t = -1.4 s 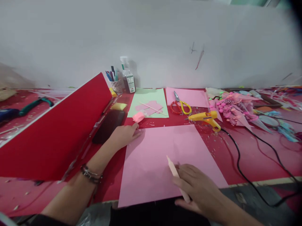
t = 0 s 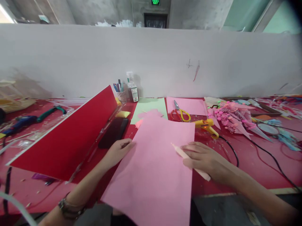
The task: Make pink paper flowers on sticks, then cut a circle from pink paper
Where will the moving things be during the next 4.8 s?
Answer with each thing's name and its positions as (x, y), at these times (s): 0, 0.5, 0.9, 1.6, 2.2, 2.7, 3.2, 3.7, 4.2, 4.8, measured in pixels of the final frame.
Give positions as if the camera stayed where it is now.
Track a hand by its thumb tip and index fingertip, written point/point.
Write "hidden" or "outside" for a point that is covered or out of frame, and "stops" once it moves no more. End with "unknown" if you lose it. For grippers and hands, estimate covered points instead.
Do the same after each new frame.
large pink paper sheet: (157, 168) (160, 165) (159, 163) (155, 161) (157, 158) stops
pale peach highlighter pen: (191, 161) (168, 145) (153, 157) (162, 141) (226, 131) (233, 134) (249, 140) (192, 143) (149, 154) (145, 149)
yellow hot glue gun: (206, 125) (206, 125) (206, 125) (206, 125) (204, 124) (213, 128) (224, 133) stops
left hand: (136, 143)/(131, 151) (141, 140)/(136, 146) (140, 143)/(140, 140) (122, 157)/(132, 148) (122, 157)/(130, 148) (125, 154)/(132, 148) (134, 147)/(135, 142) (133, 144)/(135, 139) stops
right hand: (190, 162)/(185, 164) (166, 145)/(159, 148) (152, 156)/(152, 158) (162, 145)/(157, 147) (215, 137)/(220, 134) (224, 141)/(226, 138) (241, 144)/(242, 140) (189, 147)/(183, 145) (146, 148)/(147, 157) (144, 144)/(144, 150)

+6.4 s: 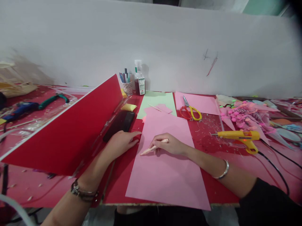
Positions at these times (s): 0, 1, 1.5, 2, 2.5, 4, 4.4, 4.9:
large pink paper sheet: (167, 156) (167, 156) (168, 155) (171, 156) (185, 159) (188, 159) stops
pale peach highlighter pen: (155, 148) (162, 128) (180, 152) (194, 182) (232, 169) (172, 144) (171, 149) (174, 152)
left hand: (137, 139)/(140, 134) (137, 139)/(142, 136) (134, 142)/(141, 136) (133, 167)/(142, 156) (128, 162)/(143, 148) (142, 165)/(148, 155) stops
right hand: (154, 143)/(152, 149) (161, 127)/(158, 130) (176, 161)/(168, 153) (195, 195)/(183, 187) (236, 184)/(219, 172) (171, 140)/(172, 146) (169, 144)/(171, 150) (173, 148)/(173, 152)

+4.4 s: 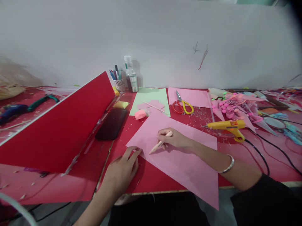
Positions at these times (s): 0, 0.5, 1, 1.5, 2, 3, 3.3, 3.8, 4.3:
large pink paper sheet: (176, 149) (176, 149) (176, 149) (175, 148) (174, 150) (167, 161) stops
pale peach highlighter pen: (161, 143) (164, 144) (179, 127) (191, 174) (203, 182) (165, 160) (158, 161) (173, 139) (160, 147)
left hand: (135, 159)/(140, 150) (135, 159)/(140, 150) (132, 161)/(139, 150) (125, 176)/(136, 161) (133, 159)/(133, 146) (131, 160)/(137, 146) stops
right hand: (159, 138)/(161, 144) (162, 141)/(163, 145) (177, 126)/(176, 128) (185, 199)/(183, 180) (209, 191)/(193, 190) (164, 164)/(159, 162) (159, 161)/(156, 162) (172, 140)/(169, 139) (160, 149)/(156, 148)

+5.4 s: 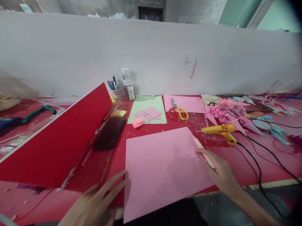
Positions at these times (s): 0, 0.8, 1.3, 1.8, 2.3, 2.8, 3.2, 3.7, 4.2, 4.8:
large pink paper sheet: (164, 168) (157, 168) (167, 160) (170, 161) (162, 164) stops
pale peach highlighter pen: (204, 153) (214, 156) (190, 140) (173, 141) (170, 134) (165, 134) (158, 139) (161, 136) (159, 137) (157, 149)
right hand: (201, 158)/(196, 152) (212, 163)/(206, 152) (184, 138)/(189, 141) (169, 142)/(164, 142) (167, 133)/(161, 129) (163, 134)/(162, 135) (158, 140)/(157, 141) (159, 136)/(159, 138) (157, 139)/(156, 140) (157, 150)/(155, 151)

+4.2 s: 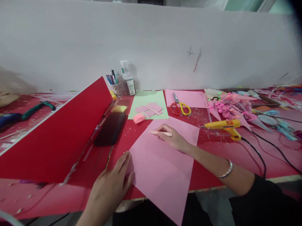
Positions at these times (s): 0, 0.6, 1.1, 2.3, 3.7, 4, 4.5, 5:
large pink paper sheet: (165, 159) (165, 159) (165, 159) (165, 159) (167, 163) (167, 161) (168, 140) (166, 140)
pale peach highlighter pen: (161, 133) (159, 145) (161, 155) (166, 159) (239, 144) (284, 143) (184, 130) (154, 137)
left hand: (128, 171)/(129, 156) (127, 170)/(130, 155) (128, 170)/(130, 155) (129, 171)/(130, 155) (141, 223)/(153, 209) (133, 189)/(143, 187) (129, 154)/(132, 146) (131, 155)/(133, 146)
right hand: (159, 134)/(158, 135) (159, 146)/(157, 147) (159, 156)/(160, 158) (161, 156)/(163, 166) (274, 121)/(242, 144) outside/(292, 145) (185, 129)/(177, 134) (153, 131)/(153, 138)

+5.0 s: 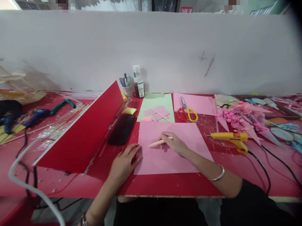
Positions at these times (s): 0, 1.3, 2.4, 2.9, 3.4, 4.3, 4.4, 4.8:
pale peach highlighter pen: (160, 142) (162, 148) (197, 122) (228, 160) (192, 182) (186, 191) (188, 191) (195, 191)
left hand: (139, 156)/(141, 147) (139, 156)/(140, 147) (140, 156)/(141, 146) (143, 161)/(146, 147) (147, 167)/(145, 153) stops
right hand: (160, 136)/(160, 143) (161, 142)/(162, 150) (204, 119)/(193, 121) (212, 152)/(215, 154) (183, 176)/(181, 175) (178, 184)/(176, 185) (179, 184)/(177, 185) (184, 183)/(184, 184)

